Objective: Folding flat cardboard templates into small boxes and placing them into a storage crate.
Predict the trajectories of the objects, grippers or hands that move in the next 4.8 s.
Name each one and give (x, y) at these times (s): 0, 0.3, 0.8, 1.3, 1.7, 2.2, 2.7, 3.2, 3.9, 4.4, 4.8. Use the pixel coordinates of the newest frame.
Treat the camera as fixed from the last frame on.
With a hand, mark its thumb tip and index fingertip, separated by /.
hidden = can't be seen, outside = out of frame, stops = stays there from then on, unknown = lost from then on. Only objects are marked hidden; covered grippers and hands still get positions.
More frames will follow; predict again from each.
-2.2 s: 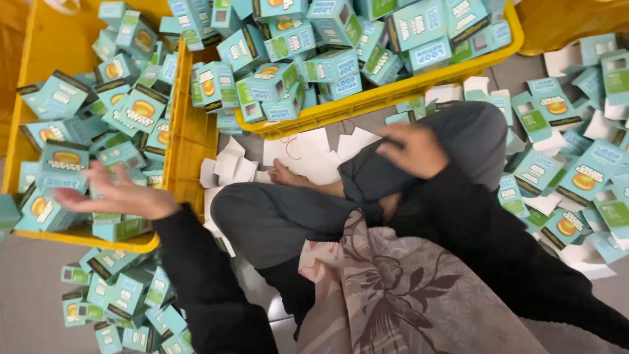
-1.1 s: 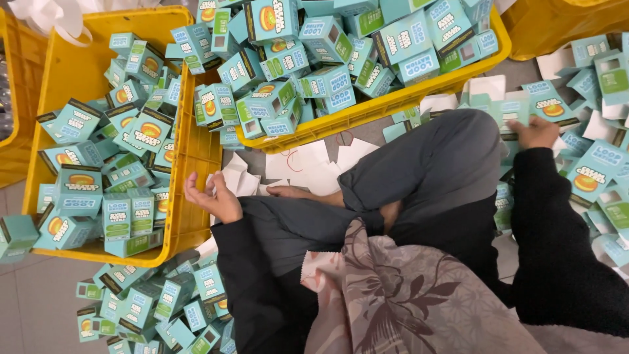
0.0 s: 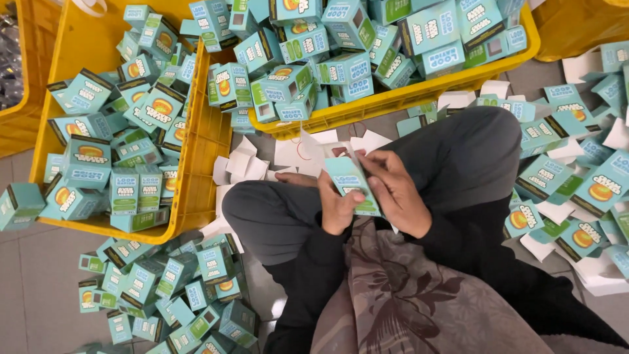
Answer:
teal cardboard box: (349, 179) (340, 164) (335, 164) (357, 198) (369, 210) (360, 207) (375, 205) (345, 201) (377, 181) (361, 212) (359, 194)
left hand: (369, 201)/(354, 157) (353, 186)/(327, 152) (352, 179)/(319, 154) (334, 191)/(357, 174) (365, 203)/(364, 189) (359, 216)/(358, 201) (367, 221)/(288, 193) (323, 206)/(322, 179) (357, 202)/(326, 173) (357, 203)/(339, 182) (400, 214)/(313, 162)
right hand: (373, 178)/(358, 154) (360, 194)/(358, 165) (368, 182)/(369, 172) (385, 197)/(374, 179) (388, 181)/(375, 190) (380, 210)/(374, 208) (395, 208)/(391, 206) (389, 189)/(392, 157) (385, 160)/(400, 97) (369, 186)/(362, 178) (362, 192)/(397, 161)

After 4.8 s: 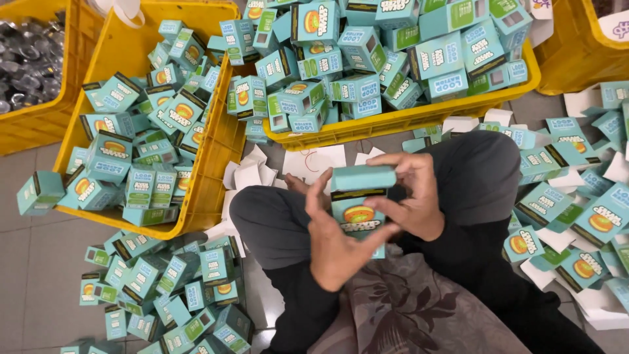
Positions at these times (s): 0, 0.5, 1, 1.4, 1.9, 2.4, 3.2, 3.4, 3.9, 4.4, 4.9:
teal cardboard box: (361, 205) (365, 203) (360, 204) (360, 205) (352, 209) (364, 206) (358, 211) (361, 213) (364, 215) (338, 202) (241, 164)
left hand: (399, 226)/(318, 172) (386, 220)/(317, 184) (379, 218)/(317, 186) (382, 221)/(316, 184) (377, 230)/(311, 179) (381, 229)/(323, 183) (375, 237)/(321, 181) (375, 237)/(321, 181) (382, 239)/(331, 174) (359, 217)/(319, 171) (225, 163)/(250, 155)
right hand: (363, 203)/(398, 174) (373, 184)/(367, 175) (363, 187)/(361, 180) (365, 197)/(358, 184) (373, 187)/(349, 183) (368, 189)/(363, 183) (356, 212)/(341, 189) (358, 211)/(342, 186) (363, 210)/(346, 194) (340, 201)/(334, 175) (379, 167)/(374, 154)

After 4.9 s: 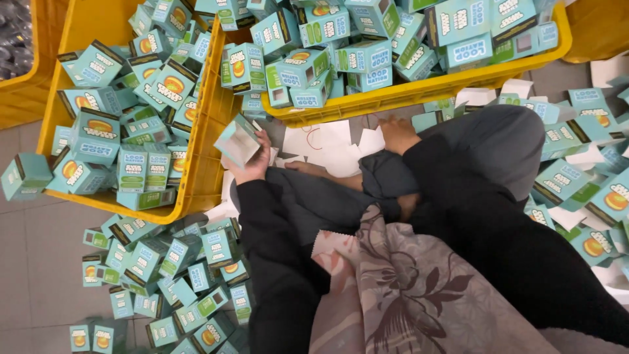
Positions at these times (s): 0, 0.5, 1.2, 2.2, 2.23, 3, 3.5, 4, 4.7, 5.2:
teal cardboard box: (239, 141) (239, 135) (234, 132) (233, 124) (232, 125) (232, 122) (234, 119) (239, 117) (245, 120) (233, 117)
white cardboard insert: (371, 143) (353, 144) (264, 188) (236, 226) (235, 226) (216, 233) (231, 232) (208, 241) (190, 135) (183, 133)
left hand: (222, 140)/(248, 130) (230, 132)/(255, 128) (227, 132)/(251, 126) (223, 126)/(239, 118) (223, 126)/(239, 118) (222, 125)/(237, 118) (223, 122)/(239, 115) (219, 119)/(239, 114) (227, 117)/(240, 115) (219, 122)/(231, 120)
right hand: (386, 138)/(381, 124) (383, 139)/(383, 122) (322, 170)/(326, 180) (304, 209)/(294, 186) (304, 209)/(295, 187) (299, 192)/(286, 175) (284, 182)/(284, 186) (294, 209)/(286, 184) (255, 125)/(242, 118) (277, 132)/(270, 95)

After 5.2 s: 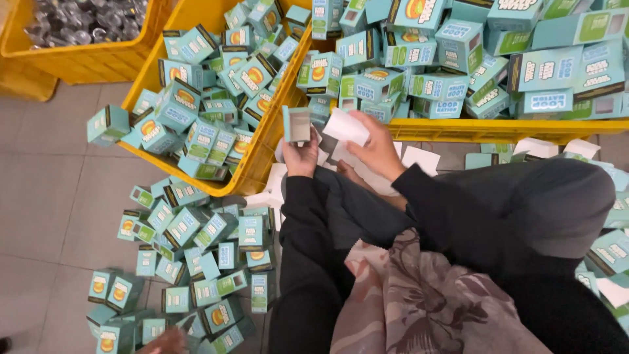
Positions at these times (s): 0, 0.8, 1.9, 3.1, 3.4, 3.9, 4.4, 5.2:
teal cardboard box: (298, 125) (316, 128) (314, 132) (313, 137) (356, 167) (400, 193) (402, 197) (401, 203)
white cardboard insert: (346, 127) (332, 130) hidden hidden hidden hidden hidden hidden
left hand: (285, 127)/(294, 127) (299, 124)/(305, 127) (302, 124)/(310, 125) (301, 126)/(314, 130) (342, 141)/(362, 144) (434, 230)/(391, 172) (456, 235)/(400, 171) (437, 230)/(386, 177)
right hand: (346, 147)/(349, 112) (343, 147)/(330, 129) (325, 129)/(318, 130) (342, 144)/(314, 136) (392, 169)/(376, 139) (432, 220)/(437, 179) (440, 200)/(481, 140) (452, 194)/(433, 177)

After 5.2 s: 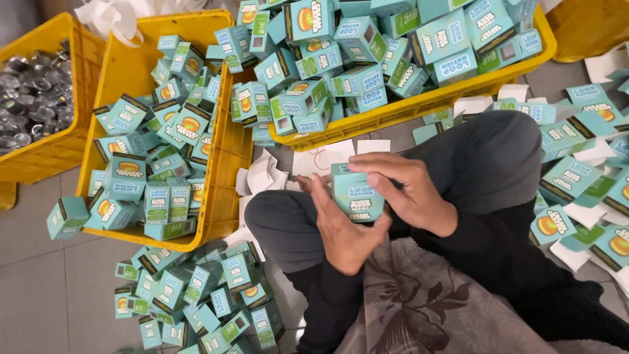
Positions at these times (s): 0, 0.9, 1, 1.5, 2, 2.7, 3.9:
teal cardboard box: (357, 193) (349, 194) (348, 194) (351, 193) (294, 170) hidden (152, 86)
left hand: (381, 209)/(314, 175) (375, 207)/(304, 169) (376, 205)/(305, 173) (379, 201)/(333, 174) (298, 162)/(268, 155) (253, 153)/(230, 147) (260, 172)/(258, 173)
right hand: (371, 173)/(350, 163) (378, 181)/(360, 175) (373, 195)/(357, 175) (359, 192)/(349, 178) (381, 201)/(379, 170) (367, 186)/(361, 173) (551, 132)/(558, 107)

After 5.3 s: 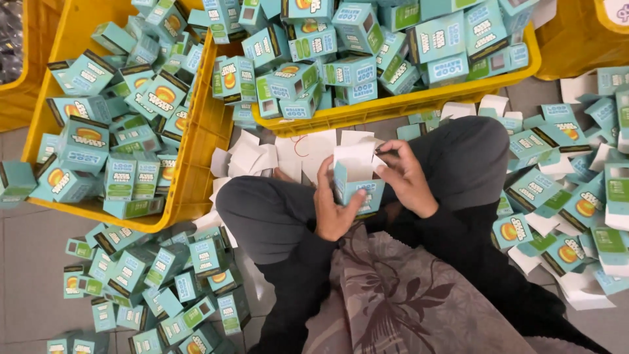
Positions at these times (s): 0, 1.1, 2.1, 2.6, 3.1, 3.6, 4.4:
teal cardboard box: (358, 179) (272, 146) (281, 147) (283, 148) (279, 146) (276, 147) (281, 153)
white cardboard insert: hidden hidden (359, 145) (375, 163) (376, 165) (374, 161) (290, 149)
left hand: (365, 189)/(331, 155) (290, 152)/(252, 143) (298, 157)/(264, 147) (300, 158)/(266, 147) (295, 156)/(262, 145) (296, 157)/(258, 145) (300, 160)/(271, 148)
right hand: (378, 167)/(382, 149) (368, 149)/(357, 147) (359, 166)/(347, 152) (383, 158)/(373, 147) (389, 171)/(373, 151) (384, 164)/(370, 151) (296, 149)/(284, 148)

